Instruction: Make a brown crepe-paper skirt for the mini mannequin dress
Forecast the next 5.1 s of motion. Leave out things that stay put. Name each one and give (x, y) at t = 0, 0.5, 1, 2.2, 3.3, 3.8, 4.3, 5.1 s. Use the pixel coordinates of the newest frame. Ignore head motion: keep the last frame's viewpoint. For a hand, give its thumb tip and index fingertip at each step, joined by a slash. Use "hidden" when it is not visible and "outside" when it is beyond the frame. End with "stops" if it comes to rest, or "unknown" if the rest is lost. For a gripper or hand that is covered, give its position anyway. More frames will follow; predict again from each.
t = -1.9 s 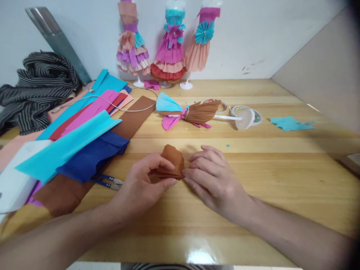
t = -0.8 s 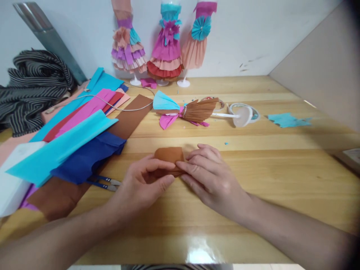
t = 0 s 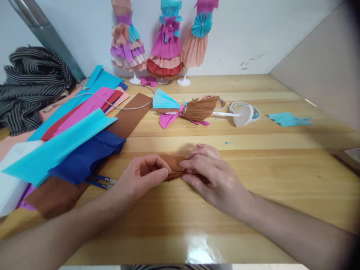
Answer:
pleated brown crepe paper piece: (173, 166) (174, 167) (174, 170) (180, 183) (182, 172) (173, 168) (170, 173) (171, 176)
left hand: (171, 169)/(168, 177) (174, 177)/(155, 186) (171, 172)/(158, 184) (180, 185)/(171, 188) (147, 148)/(153, 155) (161, 158)/(166, 185) (168, 167)/(174, 185) (167, 165)/(183, 174)
right hand: (184, 172)/(179, 168) (184, 172)/(177, 170) (186, 170)/(182, 174) (180, 181)/(181, 191) (187, 172)/(186, 180) (193, 168)/(186, 175) (186, 172)/(181, 177) (185, 173)/(177, 171)

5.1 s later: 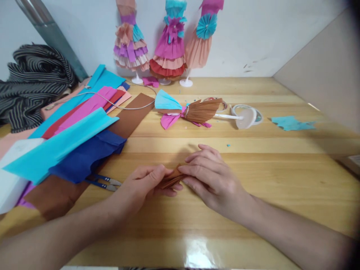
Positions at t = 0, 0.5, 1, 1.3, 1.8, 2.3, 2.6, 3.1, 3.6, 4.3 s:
pleated brown crepe paper piece: (172, 178) (179, 168) (181, 164) (183, 162) (185, 159) (208, 154) (181, 161) (215, 120) (207, 115) (205, 123)
left hand: (169, 166)/(184, 176) (164, 159)/(177, 166) (181, 190)/(181, 168) (170, 178)/(165, 188) (158, 160)/(146, 179) (163, 168)/(149, 182) (193, 175)/(187, 173) (204, 135)/(201, 145) (206, 143)/(205, 154) (191, 130)/(192, 131)
right hand: (186, 175)/(179, 173) (190, 172)/(188, 177) (183, 178)/(180, 184) (181, 180)/(178, 185) (190, 166)/(194, 170) (209, 153)/(202, 154) (190, 173)/(193, 171) (219, 130)/(219, 133) (219, 124)/(219, 127) (220, 124)/(217, 128)

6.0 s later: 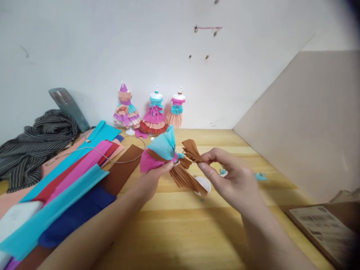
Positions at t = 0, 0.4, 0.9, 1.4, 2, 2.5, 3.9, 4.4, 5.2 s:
pleated brown crepe paper piece: (193, 152) (187, 169) (197, 163) (206, 161) (214, 154) (216, 153) (193, 175) (192, 178) (192, 179)
left hand: (176, 158)/(176, 150) (174, 159)/(174, 149) (175, 156)/(176, 147) (176, 157)/(174, 148) (175, 156)/(171, 143) (175, 156)/(172, 147) (173, 155)/(178, 154) (174, 158)/(176, 156) (173, 161)/(172, 159)
right hand: (201, 163)/(202, 166) (196, 172)/(195, 177) (196, 165)/(201, 168) (204, 158)/(202, 163) (212, 152)/(211, 154) (217, 154)/(216, 158) (190, 170)/(196, 177) (187, 172)/(194, 179) (189, 169)/(193, 176)

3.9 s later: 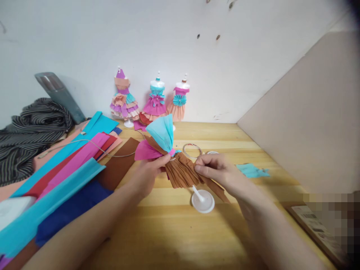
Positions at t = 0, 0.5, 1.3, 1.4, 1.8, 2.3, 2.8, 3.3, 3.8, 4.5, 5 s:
pleated brown crepe paper piece: (197, 173) (195, 176) (196, 177) (190, 173) (191, 173) (192, 175) (198, 175) (195, 179) (193, 184) (195, 189) (197, 191)
mini mannequin with blue and pink fanned bodice: (171, 157) (171, 158) (169, 160) (169, 160) (172, 161) (173, 162) (174, 162) (176, 162) (178, 165) (181, 169) (182, 169)
left hand: (175, 151)/(181, 150) (176, 154)/(178, 151) (175, 157)/(173, 154) (175, 158)/(174, 155) (179, 161)/(176, 157) (180, 161)/(178, 157) (178, 162)/(178, 157) (181, 164)/(179, 158) (184, 168)/(182, 161) (187, 174)/(184, 170) (189, 174)/(186, 170)
right hand: (193, 167)/(200, 175) (190, 169)/(197, 177) (193, 167)/(196, 173) (187, 174)/(190, 168) (195, 163)/(193, 167) (190, 165)/(190, 169) (199, 160)/(204, 169) (197, 165)/(198, 172) (193, 169)/(193, 177) (194, 173)/(200, 181) (197, 175)/(196, 184)

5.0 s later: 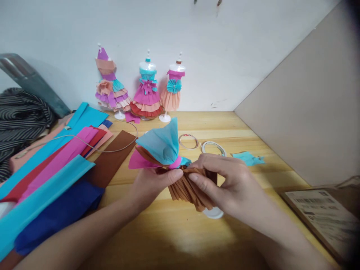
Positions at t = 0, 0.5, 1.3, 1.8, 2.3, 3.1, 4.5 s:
pleated brown crepe paper piece: (192, 187) (192, 189) (194, 191) (194, 193) (195, 193) (171, 171) (165, 181)
mini mannequin with blue and pink fanned bodice: (176, 164) (177, 165) (176, 165) (177, 166) (178, 167) (161, 155) (163, 160)
left hand: (184, 169)/(181, 164) (185, 171)/(181, 167) (182, 170)/(179, 162) (184, 171)/(180, 162) (183, 173)/(180, 162) (166, 153)/(163, 148) (168, 160)/(168, 154)
right hand: (193, 171)/(192, 181) (190, 167)/(190, 174) (195, 169)/(194, 173) (195, 168)/(193, 174) (191, 164)/(190, 171) (189, 168)/(184, 171) (183, 192)/(167, 195)

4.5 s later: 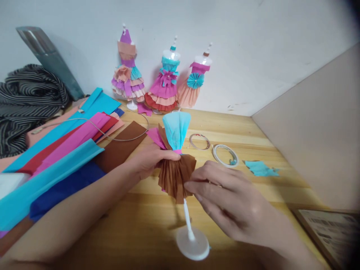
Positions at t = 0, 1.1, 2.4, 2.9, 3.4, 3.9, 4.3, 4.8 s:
pleated brown crepe paper piece: (179, 177) (184, 187) (196, 194) (188, 192) (188, 195) (188, 197) (188, 199) (188, 201)
mini mannequin with blue and pink fanned bodice: (177, 155) (182, 161) (187, 167) (185, 166) (185, 168) (185, 169) stops
left hand: (183, 156)/(183, 150) (187, 165)/(192, 151) (192, 174)/(195, 160) (189, 171)/(196, 162) (189, 174)/(193, 166) (192, 175)/(193, 167) (191, 176)/(191, 168) (191, 175)/(190, 171)
right hand: (200, 191)/(181, 191) (198, 164)/(197, 158) (204, 166)/(210, 177) (188, 160)/(192, 171) (187, 170)/(185, 172) (187, 170)/(181, 171) (181, 172)/(180, 173) (187, 172)/(188, 177)

